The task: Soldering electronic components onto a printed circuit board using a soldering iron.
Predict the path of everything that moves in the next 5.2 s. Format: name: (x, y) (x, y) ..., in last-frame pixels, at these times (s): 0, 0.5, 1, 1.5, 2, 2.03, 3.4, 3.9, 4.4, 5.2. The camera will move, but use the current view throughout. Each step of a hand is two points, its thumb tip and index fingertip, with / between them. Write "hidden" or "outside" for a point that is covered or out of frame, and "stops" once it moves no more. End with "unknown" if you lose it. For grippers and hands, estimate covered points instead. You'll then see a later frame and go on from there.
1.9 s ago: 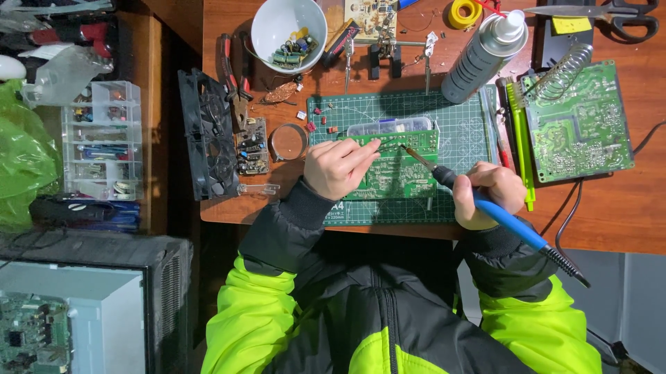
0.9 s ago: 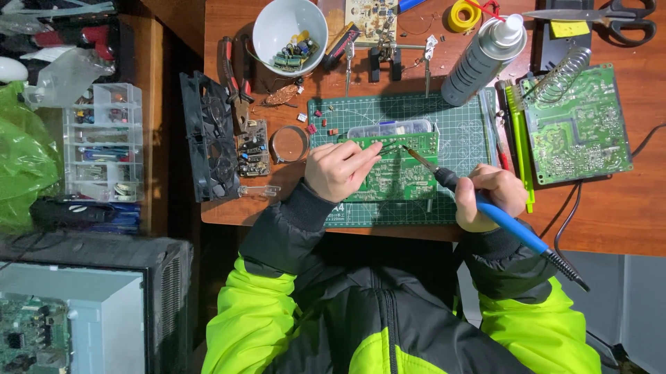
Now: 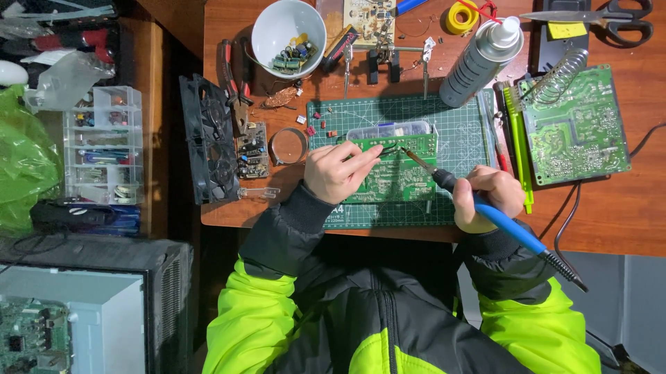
blue-handled soldering iron: (487, 212) (486, 213) (483, 212) (485, 211) (486, 211) (486, 211) (484, 212) (486, 214) (484, 216) (471, 221)
right hand: (463, 174)/(467, 193) (459, 176)/(463, 194) (458, 176)/(461, 192) (458, 177)/(461, 191) (461, 175)/(463, 190) (461, 175)/(463, 190) (459, 176)/(461, 192) (458, 178)/(461, 194) (458, 180)/(461, 194) (450, 188)/(453, 197)

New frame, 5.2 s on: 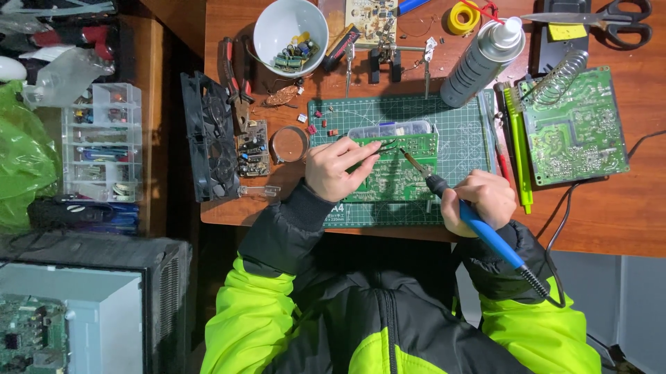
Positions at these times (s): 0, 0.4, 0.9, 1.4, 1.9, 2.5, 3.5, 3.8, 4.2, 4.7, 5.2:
blue-handled soldering iron: (471, 220) (470, 220) (475, 220) (474, 217) (476, 218) (476, 217) (475, 210) (479, 208) (482, 207) stops
right hand: (450, 187)/(453, 196) (446, 187)/(451, 197) (453, 185)/(455, 197) (452, 182)/(455, 196) (453, 184)/(456, 197) (454, 183)/(457, 196) (445, 175)/(453, 190) (451, 172)/(455, 187) (453, 172)/(458, 186) (460, 171)/(463, 186) (459, 171)/(462, 186)

